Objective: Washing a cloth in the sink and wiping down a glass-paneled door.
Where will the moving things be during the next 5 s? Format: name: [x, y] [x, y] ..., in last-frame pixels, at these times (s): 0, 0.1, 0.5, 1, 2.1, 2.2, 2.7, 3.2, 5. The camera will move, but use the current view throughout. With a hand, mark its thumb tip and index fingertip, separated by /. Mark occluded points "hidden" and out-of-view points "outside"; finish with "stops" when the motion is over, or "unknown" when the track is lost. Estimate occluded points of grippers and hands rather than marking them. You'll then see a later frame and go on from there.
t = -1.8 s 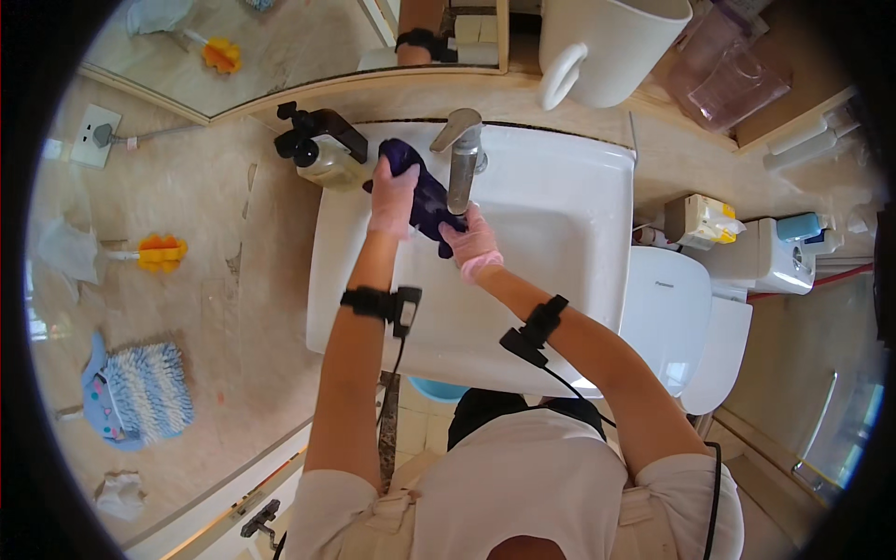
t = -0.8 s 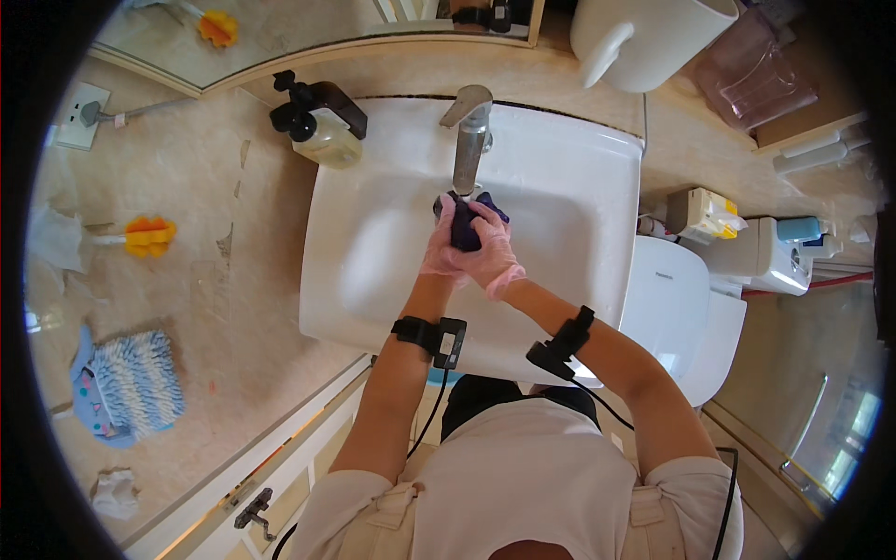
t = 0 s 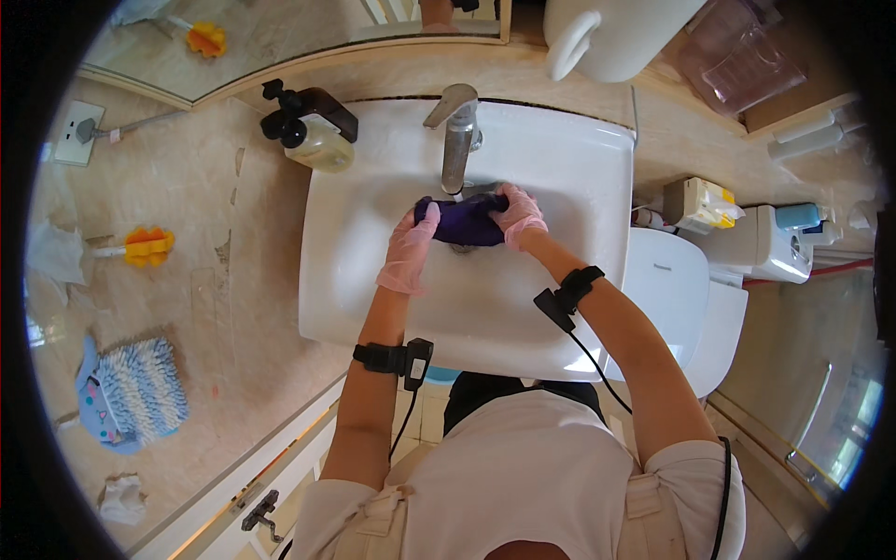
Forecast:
dark purple cloth: [462, 221] [463, 222] [472, 227] [471, 227] [470, 234] [470, 233] [436, 219] [439, 211] [435, 224]
left hand: [428, 205]/[438, 203] [445, 210]/[446, 207] [446, 230]/[433, 222] [427, 221]/[424, 216] [464, 202]/[458, 215] [459, 207]/[456, 215] [317, 189]/[357, 173] [366, 190]/[385, 184] [418, 205]/[440, 204]
right hand: [489, 213]/[496, 192] [493, 227]/[497, 205] [489, 221]/[489, 194] [508, 208]/[510, 188] [478, 200]/[497, 191] [471, 213]/[479, 211] [544, 248]/[539, 218] [462, 243]/[453, 224] [434, 226]/[438, 214]

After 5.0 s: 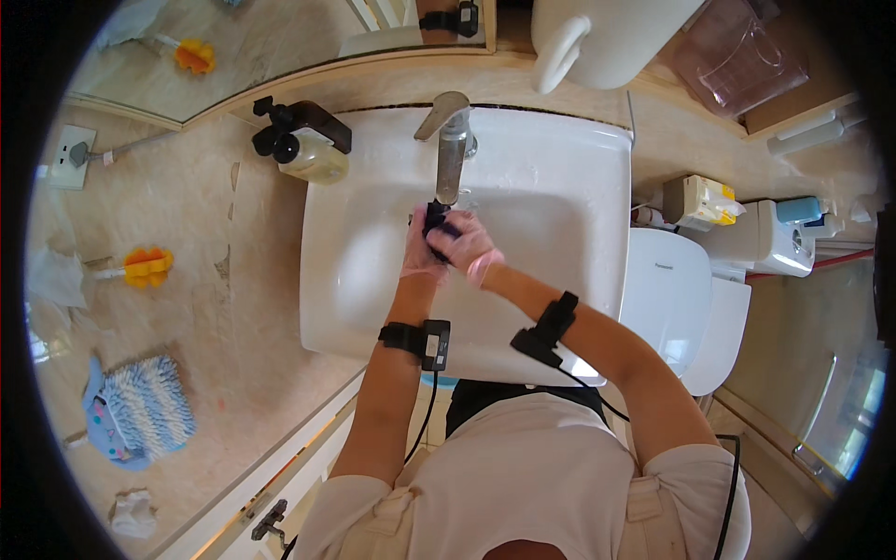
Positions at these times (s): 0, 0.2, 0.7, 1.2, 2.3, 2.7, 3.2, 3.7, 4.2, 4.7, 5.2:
dark purple cloth: [438, 228] [475, 229] [462, 230] [476, 231] [448, 234] [469, 223] [468, 221] [462, 230] [456, 231] [462, 239] [476, 241]
left hand: [421, 209]/[443, 207] [443, 200]/[466, 200] [468, 232]/[464, 214] [446, 208]/[467, 203] [454, 228]/[460, 212] [443, 207]/[464, 206] [448, 210]/[464, 208] [440, 214]/[455, 211] [440, 208]/[465, 207] [446, 211]/[467, 209] [450, 208]/[486, 210]
right hand: [438, 230]/[440, 218] [471, 206]/[476, 191] [473, 195]/[460, 208] [475, 198]/[484, 202] [438, 252]/[449, 226] [462, 229]/[471, 208] [469, 248]/[468, 228] [489, 251]/[481, 228] [451, 251]/[464, 221] [458, 217]/[467, 210] [473, 246]/[495, 229]

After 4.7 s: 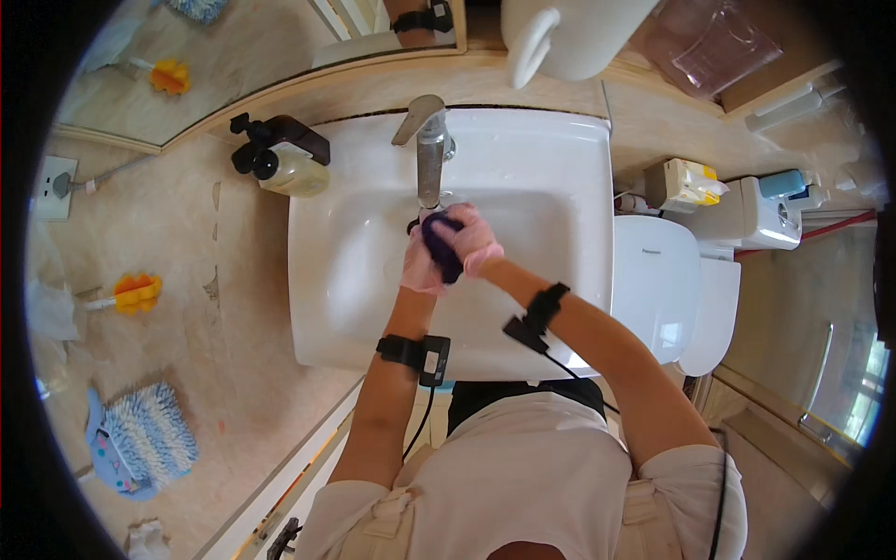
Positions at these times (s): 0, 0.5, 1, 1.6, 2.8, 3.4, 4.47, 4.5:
dark purple cloth: [442, 245] [456, 245] [451, 237] [456, 242] [452, 241] [455, 239] [454, 232] [463, 229]
left hand: [424, 219]/[444, 214] [428, 215]/[463, 213] [425, 211]/[445, 206] [434, 214]/[464, 208] [425, 217]/[461, 209] [444, 241]/[440, 227] [435, 222]/[456, 217] [439, 223]/[455, 215]
right hand: [436, 224]/[445, 215] [453, 252]/[473, 232] [450, 216]/[451, 196] [448, 225]/[448, 217] [455, 210]/[458, 214] [475, 206]/[475, 201] [443, 232]/[443, 222] [453, 222]/[453, 213]

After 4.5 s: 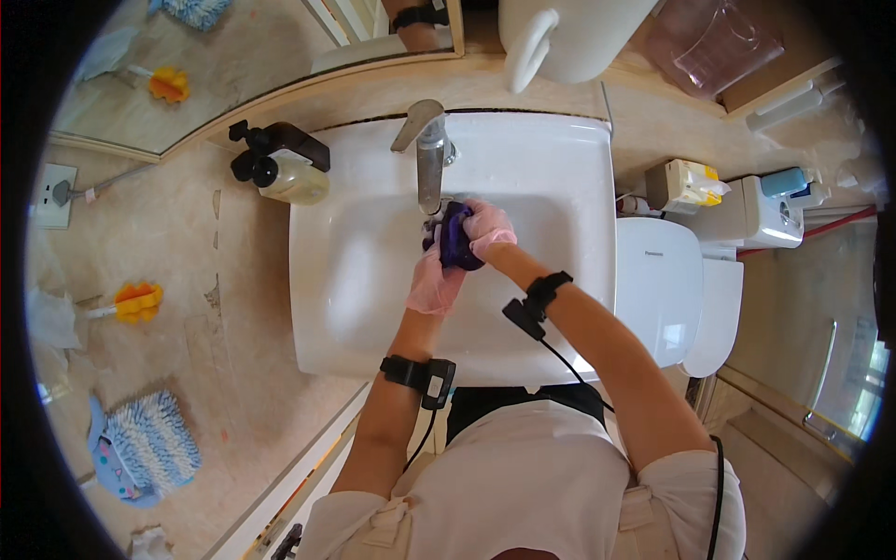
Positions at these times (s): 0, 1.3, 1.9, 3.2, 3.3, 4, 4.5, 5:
dark purple cloth: [455, 238] [428, 261] [439, 243] [433, 246] [437, 244] [441, 247] [439, 246] [436, 256]
left hand: [430, 233]/[446, 224] [417, 226]/[442, 226] [416, 228]/[439, 221] [410, 221]/[431, 220] [414, 221]/[437, 219] [408, 235]/[429, 226] [424, 221]/[444, 218] [400, 243]/[429, 228]
right hand: [444, 231]/[444, 223] [422, 269]/[419, 244] [441, 226]/[443, 220] [429, 265]/[430, 243] [421, 249]/[432, 231] [449, 230]/[455, 226] [436, 260]/[446, 235] [430, 198]/[376, 177]

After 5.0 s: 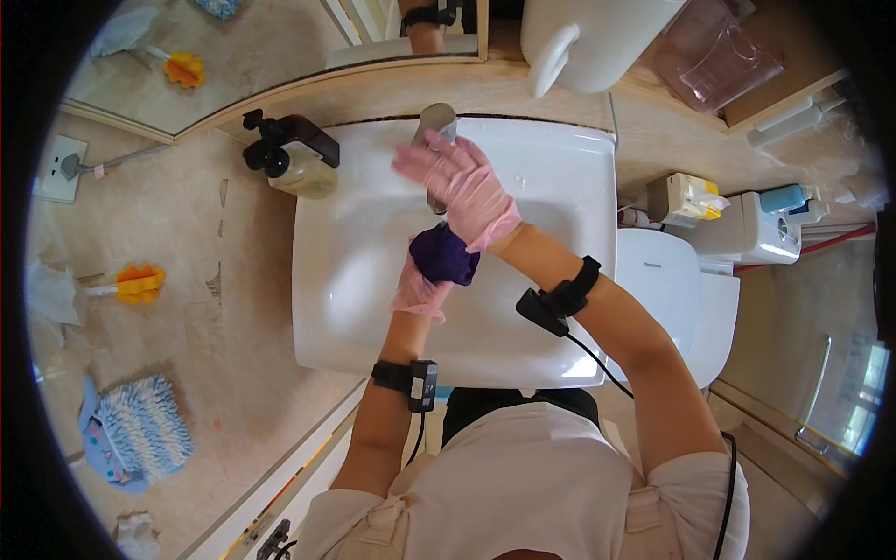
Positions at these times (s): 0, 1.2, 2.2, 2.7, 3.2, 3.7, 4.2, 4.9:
dark purple cloth: [444, 255] [473, 247] [495, 260] [482, 256] [470, 277] [476, 254] [436, 361] [434, 532]
left hand: [409, 240]/[439, 227] [482, 264]/[453, 237] [489, 245]/[483, 256] [457, 243]/[457, 247] [525, 321]/[527, 320] [520, 312]/[519, 309] [392, 368]/[408, 351] [416, 551]/[409, 539]
right hand: [444, 196]/[394, 172] [476, 222]/[482, 207] [472, 269]/[463, 262] [486, 234]/[483, 226] [478, 300]/[475, 301] [468, 285]/[460, 279] [477, 359]/[463, 344] [424, 516]/[405, 510]

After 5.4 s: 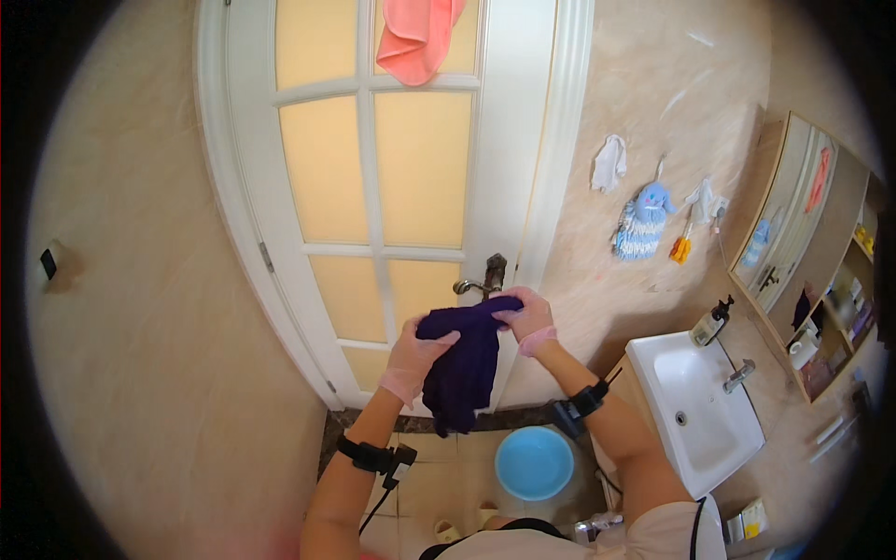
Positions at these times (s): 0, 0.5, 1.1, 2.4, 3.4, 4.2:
dark purple cloth: [462, 358] [478, 255] [484, 185] [403, 287] [401, 294] [378, 294]
left hand: [453, 334]/[435, 322] [457, 284]/[447, 254] [469, 268]/[449, 233] [410, 254]/[412, 257] [406, 312]/[401, 302] [373, 245]/[378, 255]
right hand: [489, 321]/[491, 304] [476, 246]/[477, 228] [487, 197]/[474, 195] [416, 295]/[410, 266] [396, 263]/[394, 257] [381, 331]/[381, 305]

